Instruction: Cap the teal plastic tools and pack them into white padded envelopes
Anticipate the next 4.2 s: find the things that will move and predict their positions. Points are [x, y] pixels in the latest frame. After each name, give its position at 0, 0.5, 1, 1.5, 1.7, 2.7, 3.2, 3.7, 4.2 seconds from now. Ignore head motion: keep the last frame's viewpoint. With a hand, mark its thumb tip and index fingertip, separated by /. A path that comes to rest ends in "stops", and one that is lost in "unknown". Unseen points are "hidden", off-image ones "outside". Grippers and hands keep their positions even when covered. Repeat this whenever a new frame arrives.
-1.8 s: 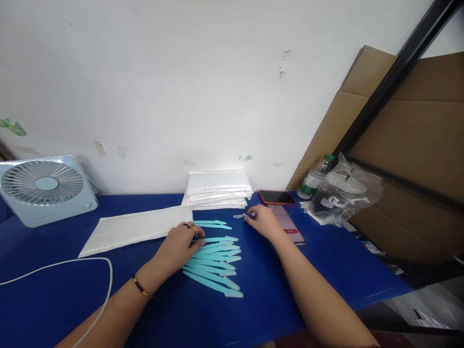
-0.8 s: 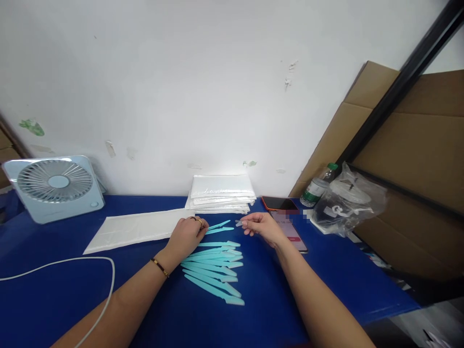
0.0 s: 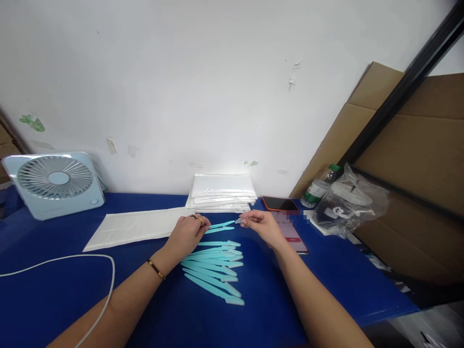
teal plastic tool: [221, 225] [225, 238] [221, 243] [221, 243] [221, 243] [221, 243] [221, 243] hidden hidden
clear plastic cap: [239, 220] [240, 221] [238, 227] [237, 232] [237, 232] [238, 233] [232, 234] [230, 229] [230, 229]
left hand: [208, 225]/[209, 229] [213, 238]/[212, 243] [208, 231]/[208, 234] [207, 230]/[207, 234] [208, 231]/[208, 234] [207, 235]/[208, 236] [207, 235]/[209, 236] [321, 283]/[316, 262] outside
right hand: [244, 221]/[241, 217] [243, 220]/[240, 218] [245, 227]/[241, 229] [241, 234]/[242, 233] [239, 235]/[241, 234] [241, 237]/[241, 235] [231, 236]/[230, 234] [243, 206]/[245, 206] [242, 223]/[246, 215]

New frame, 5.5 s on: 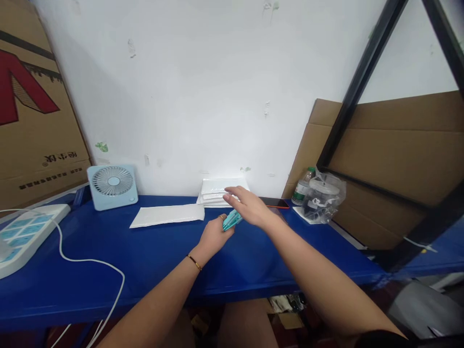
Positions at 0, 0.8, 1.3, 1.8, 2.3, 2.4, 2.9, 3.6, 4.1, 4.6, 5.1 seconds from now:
white padded envelope: [168, 215] [168, 215] [168, 215] [165, 210] [196, 213] [198, 213] [207, 220] [222, 229] [215, 231] [205, 244] [206, 249]
bunch of teal plastic tools: [231, 220] [229, 245] [238, 247] [242, 224] [250, 215] [249, 215] [239, 213] [247, 220] hidden hidden hidden
left hand: [233, 227]/[231, 225] [229, 236]/[230, 237] [226, 235]/[223, 237] [183, 216]/[182, 213] [200, 230]/[207, 199] [199, 228]/[209, 203] [207, 236]/[220, 197] [230, 233]/[233, 225] [229, 235]/[232, 224] [230, 263]/[231, 228] [225, 291]/[232, 261]
right hand: [224, 202]/[222, 193] [224, 261]/[229, 262] [231, 260]/[229, 261] [244, 239]/[243, 237] [253, 231]/[251, 230] [252, 233]/[251, 231] [260, 209]/[255, 210] [250, 223]/[237, 207] [242, 204]/[233, 196] [251, 226]/[250, 221] [248, 256]/[242, 249]

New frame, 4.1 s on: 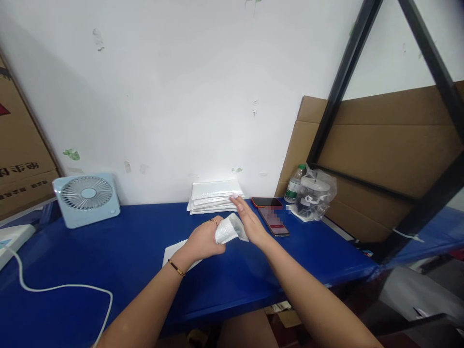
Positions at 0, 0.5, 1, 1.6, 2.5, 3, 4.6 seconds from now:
white padded envelope: [207, 242] [197, 258] [198, 264] [188, 266] [182, 255] [142, 227] [165, 209]
white padded envelope: [215, 189] [215, 189] [215, 189] [215, 189] [215, 189] [215, 189] [225, 187]
left hand: [222, 245]/[225, 232] [225, 277]/[225, 237] [220, 313]/[227, 274] [214, 290]/[211, 300] [212, 285]/[218, 270] [180, 208]/[178, 214] [205, 197]/[203, 190]
right hand: [235, 211]/[225, 202] [246, 232]/[244, 226] [244, 266]/[237, 260] [223, 279]/[222, 272] [216, 280]/[215, 282] [202, 228]/[198, 241] [245, 190]/[246, 188]

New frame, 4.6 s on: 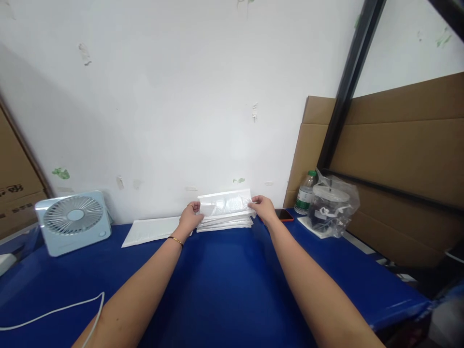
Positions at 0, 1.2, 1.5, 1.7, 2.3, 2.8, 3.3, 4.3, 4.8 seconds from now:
white padded envelope: [225, 203] [202, 271] [202, 263] [199, 250] [215, 229] [204, 263] [197, 264] [188, 273] [179, 279]
bunch of teal plastic tools: hidden hidden hidden hidden [240, 250] [239, 256] [237, 257] [223, 266] [220, 272]
left hand: [204, 214]/[202, 206] [186, 294]/[199, 259] [179, 275]/[190, 261] [181, 262]/[193, 246] [202, 228]/[212, 217] [186, 274]/[199, 245] [195, 273]/[205, 255] [206, 286]/[205, 252] [203, 294]/[201, 250]
right hand: [249, 205]/[251, 202] [256, 249]/[240, 252] [245, 238]/[237, 238] [243, 221]/[233, 227] [236, 228]/[229, 234] [233, 241]/[236, 248] [234, 271]/[226, 250] [219, 272]/[215, 262] [217, 274]/[213, 264]

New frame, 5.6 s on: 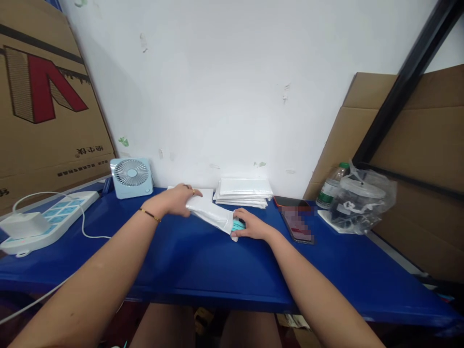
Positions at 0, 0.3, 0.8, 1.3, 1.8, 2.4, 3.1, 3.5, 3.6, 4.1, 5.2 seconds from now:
white padded envelope: [204, 209] [206, 199] [193, 193] [191, 187] [217, 196] [210, 209] [173, 207] [173, 207] [173, 208] [165, 210] [165, 210]
bunch of teal plastic tools: [238, 225] [233, 225] [227, 229] [226, 231] [233, 229] [233, 229] [243, 228] [238, 241] stops
teal plastic tool: hidden hidden hidden hidden hidden hidden [244, 201] [240, 199] [240, 199] [226, 208] [227, 201]
left hand: [187, 215]/[203, 197] [192, 195]/[207, 181] [178, 179]/[191, 169] [170, 182]/[184, 173] [196, 204]/[203, 190] [187, 211]/[196, 199] [235, 238]/[238, 223] [218, 222]/[217, 204] [207, 218]/[201, 202] [215, 212]/[215, 205] [230, 223]/[226, 228]
right hand: [233, 237]/[230, 221] [233, 237]/[228, 216] [234, 236]/[228, 219] [232, 221]/[229, 215] [246, 204]/[244, 199] [239, 222]/[238, 221] [259, 212]/[259, 212] [255, 211]/[256, 210] [255, 211]/[256, 209] [246, 218]/[246, 214] [247, 227]/[247, 225]

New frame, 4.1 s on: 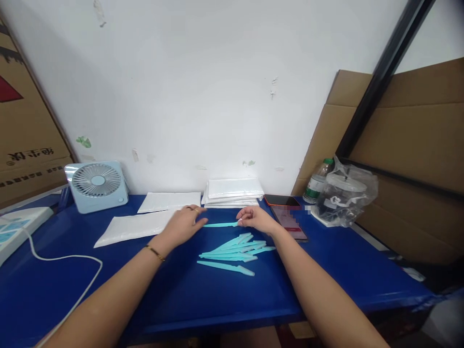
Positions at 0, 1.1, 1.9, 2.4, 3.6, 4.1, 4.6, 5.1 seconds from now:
teal plastic tool: [220, 224] [221, 214] stops
teal plastic tool: hidden [226, 230] [222, 218] stops
teal plastic tool: hidden hidden [222, 237] [222, 228] [223, 220] stops
teal plastic tool: hidden hidden hidden hidden [233, 243] [217, 225] hidden hidden
teal plastic tool: hidden hidden hidden hidden hidden hidden [229, 238] [228, 227]
left hand: [205, 221]/[204, 212] [223, 232]/[218, 238] [220, 239]/[217, 242] [214, 230]/[212, 233] [226, 245]/[221, 246] [214, 227]/[210, 228] [221, 235]/[218, 240] [214, 230]/[210, 235]
right hand: [239, 225]/[239, 219] [241, 233]/[240, 231] [237, 240]/[237, 237] [246, 228]/[248, 227] [244, 245]/[243, 241] [256, 231]/[256, 227] [245, 238]/[244, 236] [249, 228]/[250, 227]

